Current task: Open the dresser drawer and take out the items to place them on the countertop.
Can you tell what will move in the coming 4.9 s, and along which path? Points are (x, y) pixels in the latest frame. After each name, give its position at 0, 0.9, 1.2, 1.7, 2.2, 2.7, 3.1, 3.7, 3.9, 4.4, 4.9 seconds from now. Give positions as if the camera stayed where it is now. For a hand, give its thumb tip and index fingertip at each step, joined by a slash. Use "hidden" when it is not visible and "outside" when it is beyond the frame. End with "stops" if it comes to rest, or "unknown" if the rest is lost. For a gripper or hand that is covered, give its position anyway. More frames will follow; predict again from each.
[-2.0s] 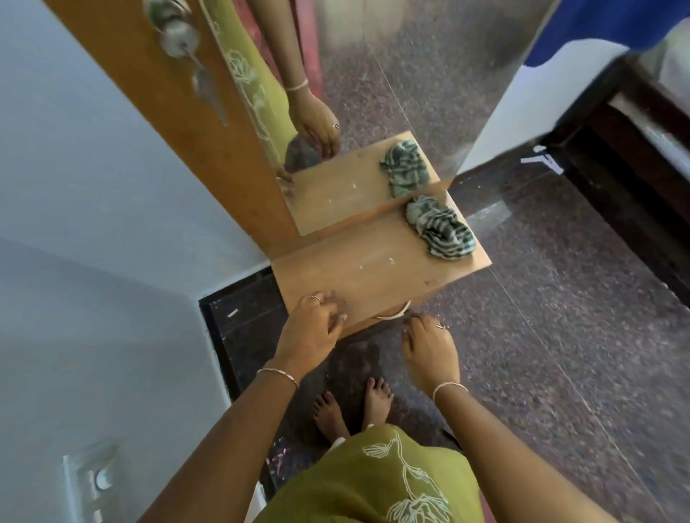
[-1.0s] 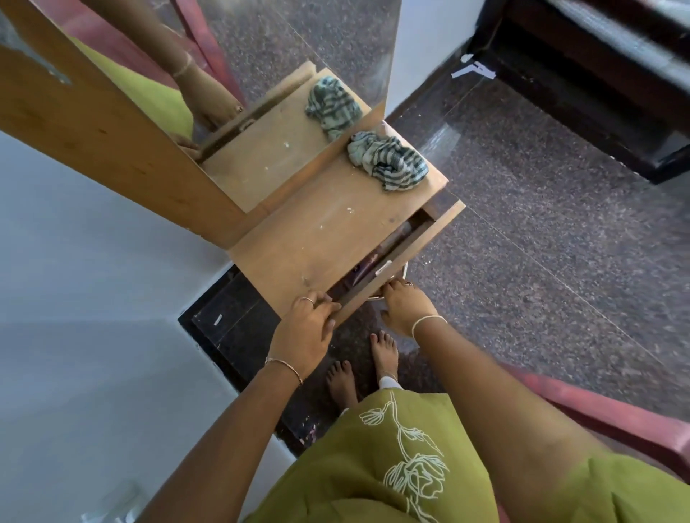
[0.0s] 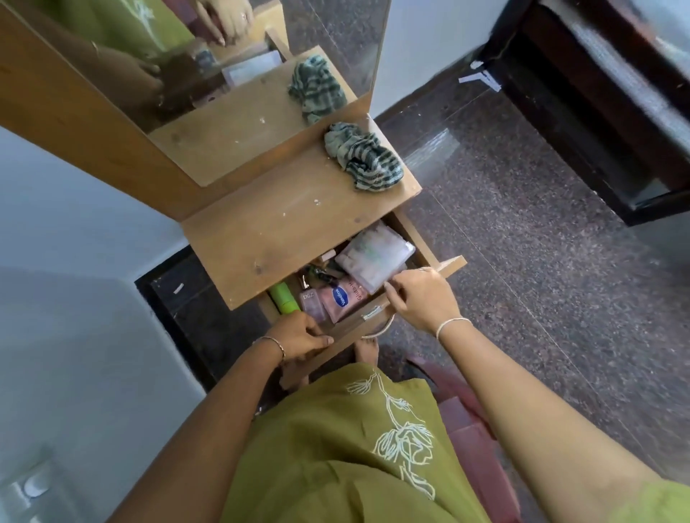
wooden dresser drawer: (347, 291) (359, 299) (363, 305) stops
clear plastic box: (375, 256) (375, 256) (395, 286) (389, 293) (394, 305) (316, 229) (296, 190) (304, 187) stops
pink Vaseline lotion tube: (345, 297) (345, 297) (345, 297) (345, 297) (345, 297) (345, 297) (345, 297) (345, 297) (345, 297) (379, 315) (383, 313)
left hand: (332, 342)/(321, 344) (349, 364)/(348, 360) (354, 374)/(353, 369) (364, 327)/(363, 310) (379, 330)/(381, 329) (309, 270)/(286, 243) (299, 225)/(273, 204) (304, 253)/(287, 244) (318, 295)/(311, 290) (344, 314)/(330, 294) (336, 308)/(333, 296)
right hand: (388, 284)/(402, 300) (352, 290)/(353, 267) (359, 293)/(362, 273) (379, 287)/(399, 252) (404, 272)/(409, 252) (333, 207)/(342, 198) (313, 192)/(324, 167) (351, 221)/(355, 218) (381, 261)/(386, 258) (402, 314)/(398, 293) (411, 314)/(404, 292)

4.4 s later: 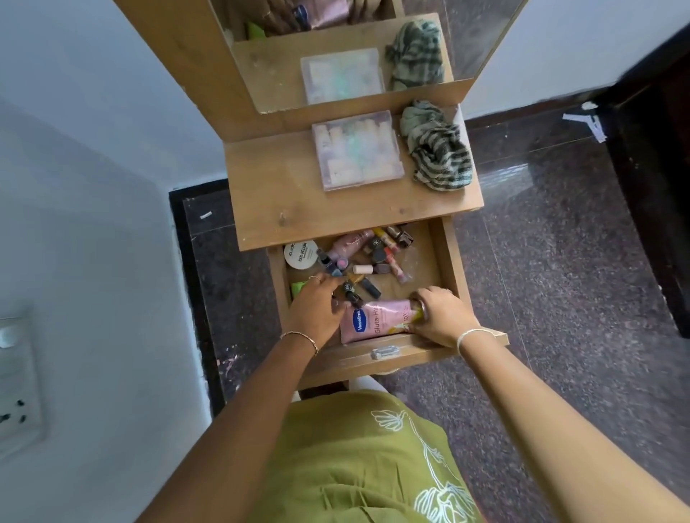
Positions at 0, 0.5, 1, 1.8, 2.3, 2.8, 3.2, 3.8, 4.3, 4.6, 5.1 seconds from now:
pink Vaseline lotion tube: (383, 318) (388, 318) (417, 291) (348, 134) (343, 138) stops
blue nail polish bottle: (329, 264) (329, 264) (329, 264) (329, 264) (329, 264) (329, 264) (329, 264) (330, 274) (350, 227) (387, 192) (395, 186)
green nail polish bottle: (343, 285) (343, 285) (343, 285) (343, 285) (343, 285) (343, 285) (343, 285) (345, 295) (391, 231) (405, 192) (407, 189)
left hand: (348, 302)/(343, 276) (343, 292)/(345, 280) (349, 298)/(351, 276) (304, 163)/(296, 155) (301, 173)/(281, 152) (318, 273)/(334, 266) (311, 272)/(322, 246) (325, 277)/(323, 266) (348, 220)/(343, 208) (387, 179)/(386, 165) (396, 184)/(394, 163)
right hand: (407, 327)/(412, 304) (416, 331)/(418, 306) (439, 314)/(448, 285) (381, 132)/(409, 110) (390, 167)/(419, 148) (361, 283)/(348, 265) (342, 302)/(342, 282) (348, 292)/(349, 280) (399, 228)/(415, 209) (415, 189)/(434, 166) (417, 202)/(438, 173)

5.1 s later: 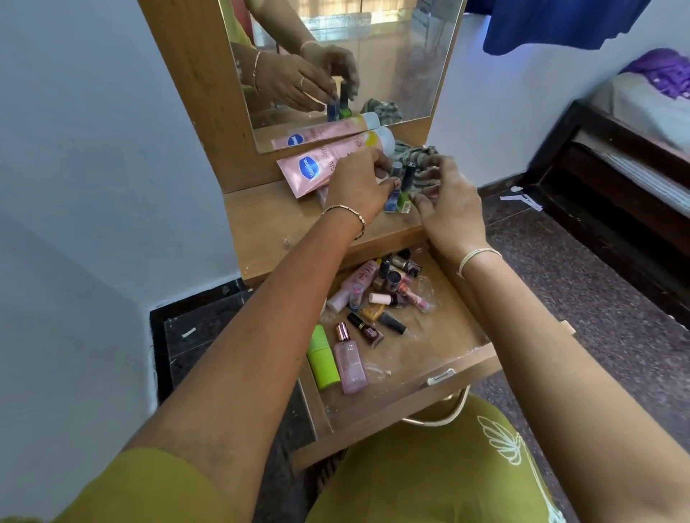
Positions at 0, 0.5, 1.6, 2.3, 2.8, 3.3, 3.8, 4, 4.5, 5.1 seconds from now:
pink perfume bottle with metallic cap: (348, 361) (348, 361) (357, 366) (277, 232) (254, 177) stops
orange nail polish bottle: (382, 317) (382, 317) (399, 309) (333, 220) (278, 176) stops
round white jar: (309, 301) (309, 301) (309, 301) (309, 301) (309, 301) (309, 301) (309, 301) (309, 301) (318, 301) (329, 300)
lime green cylindrical bottle: (322, 357) (322, 357) (322, 357) (322, 357) (322, 357) (322, 357) (322, 357) (322, 357) (324, 360) (358, 358)
left hand: (395, 180)/(389, 164) (343, 308)/(348, 302) (374, 349)/(361, 306) (287, 233)/(268, 192) (262, 182)/(249, 145) (262, 174)/(248, 135) (278, 237)/(259, 199) (304, 306)/(316, 289) (312, 299)/(311, 286) (316, 301)/(321, 278)
right hand: (419, 197)/(430, 165) (387, 323)/(409, 315) (407, 295)/(408, 289) (342, 198)/(343, 181) (285, 155)/(278, 136) (274, 157)/(273, 144) (319, 219)/(328, 209) (330, 314)/(343, 310) (315, 362)/(341, 355) (353, 366)/(377, 351)

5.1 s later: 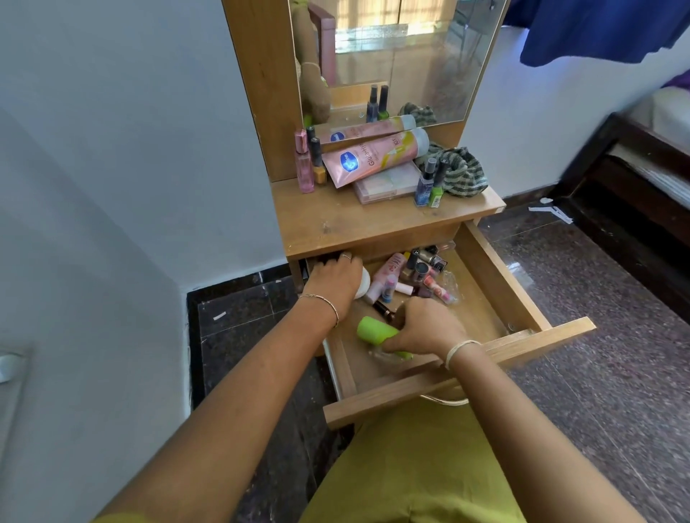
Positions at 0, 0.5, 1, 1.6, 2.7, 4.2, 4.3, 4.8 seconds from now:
round white jar: (359, 283) (338, 223) (312, 204) stops
lime green cylindrical bottle: (383, 336) (397, 260) (353, 208) stops
pink bottle with frosted cap: (384, 277) (384, 277) (384, 277) (384, 277) (373, 262) (284, 159) stops
maroon nail polish with black cap: (385, 312) (385, 312) (385, 312) (385, 312) (393, 311) (333, 211) stops
left hand: (347, 282)/(353, 262) (357, 236)/(326, 204) (333, 215)/(295, 192) (355, 257)/(352, 256) (368, 277)/(357, 267) (293, 143)/(274, 128) (290, 143)/(270, 126) (295, 171)/(265, 145)
right hand: (379, 341)/(401, 332) (398, 275)/(409, 264) (345, 211)/(368, 208) (396, 254)/(407, 258) (392, 322)/(402, 318) (334, 204)/(339, 182) (335, 204)/(339, 181) (356, 214)/(365, 182)

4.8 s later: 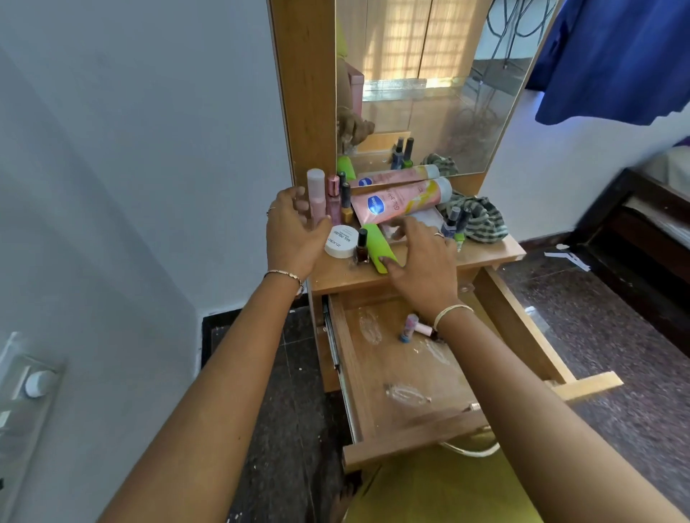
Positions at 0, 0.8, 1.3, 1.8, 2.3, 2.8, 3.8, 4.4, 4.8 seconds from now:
lip balm with blue cap: (409, 328) (409, 328) (417, 323) (354, 276) (315, 232) stops
dark nail polish with pale pink cap: (428, 331) (428, 331) (430, 342) (402, 294) (344, 251) stops
left hand: (330, 214)/(304, 190) (410, 332)/(406, 316) (415, 336)/(412, 326) (365, 280)/(351, 266) (321, 239)/(311, 226) (324, 237)/(313, 222) (422, 326)/(414, 304) (443, 329)/(446, 301) (440, 320)/(442, 301)
right hand: (383, 256)/(394, 227) (427, 336)/(433, 332) (427, 336)/(436, 336) (404, 290)/(410, 283) (349, 245)/(345, 227) (343, 238)/(346, 229) (471, 322)/(476, 322) (447, 325)/(467, 326) (450, 324)/(470, 329)

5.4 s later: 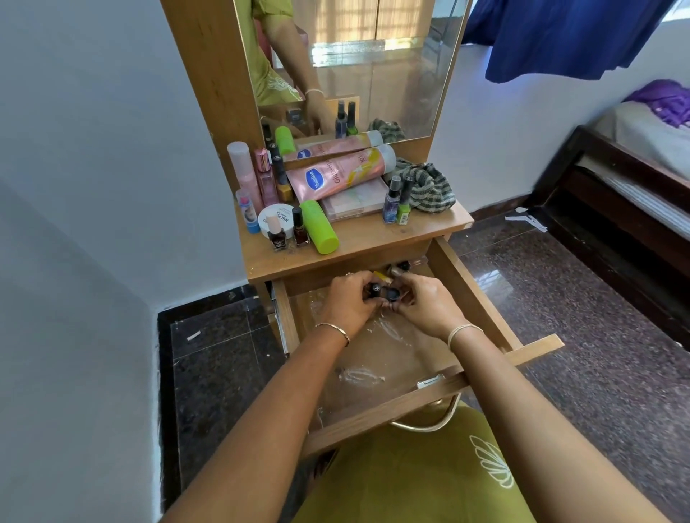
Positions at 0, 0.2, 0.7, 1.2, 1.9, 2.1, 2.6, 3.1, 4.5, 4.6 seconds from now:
beige nail polish with black cap: (373, 295) (349, 299) (240, 242) (252, 231) (249, 220) stops
shimmery nail polish with wide black cap: (391, 299) (381, 293) (271, 247) (268, 244) (263, 244) stops
lip balm with yellow cap: (385, 277) (385, 277) (385, 277) (385, 277) (385, 277) (385, 277) (398, 283) (388, 281) (367, 217) (368, 217)
pink lip balm with red cap: (408, 305) (408, 305) (408, 305) (408, 305) (408, 305) (408, 305) (405, 307) (419, 301) (388, 230) (388, 229)
left hand: (383, 302)/(382, 284) (365, 296)/(352, 279) (239, 218)/(228, 213) (253, 202)/(243, 196) (307, 226)/(296, 212) (363, 280)/(361, 269) (378, 281)/(390, 269) (382, 292)/(379, 281) (368, 204)/(367, 188) (371, 207)/(366, 187)
right hand: (388, 306)/(393, 285) (384, 297)/(382, 281) (279, 248)/(267, 222) (278, 242)/(261, 218) (385, 256)/(388, 240) (439, 286)/(430, 283) (403, 308)/(422, 308) (422, 299)/(426, 293) (400, 233)/(412, 225) (401, 236)/(416, 227)

